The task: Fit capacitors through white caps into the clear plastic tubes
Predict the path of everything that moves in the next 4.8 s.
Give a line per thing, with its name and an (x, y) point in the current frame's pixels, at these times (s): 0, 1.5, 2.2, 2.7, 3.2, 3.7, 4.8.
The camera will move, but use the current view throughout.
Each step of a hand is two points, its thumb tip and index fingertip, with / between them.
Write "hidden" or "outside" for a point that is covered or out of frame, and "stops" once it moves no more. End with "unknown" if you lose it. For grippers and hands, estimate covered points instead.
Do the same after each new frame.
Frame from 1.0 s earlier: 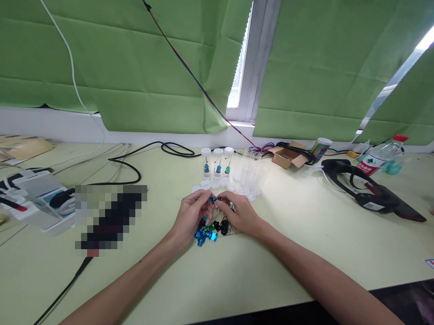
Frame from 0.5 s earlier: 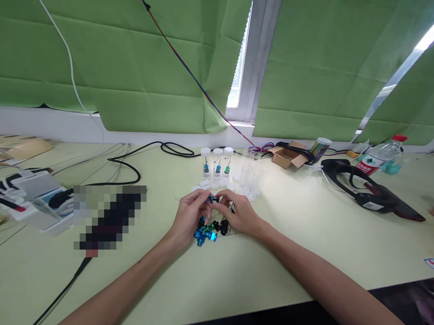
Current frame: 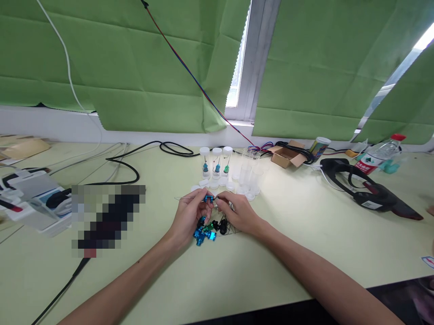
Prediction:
right hand: (218, 201)/(215, 206) (217, 203)/(215, 204) (216, 205)/(214, 199) (217, 201)/(216, 207) (219, 199)/(219, 209) (217, 203)/(215, 201) (221, 197)/(225, 212)

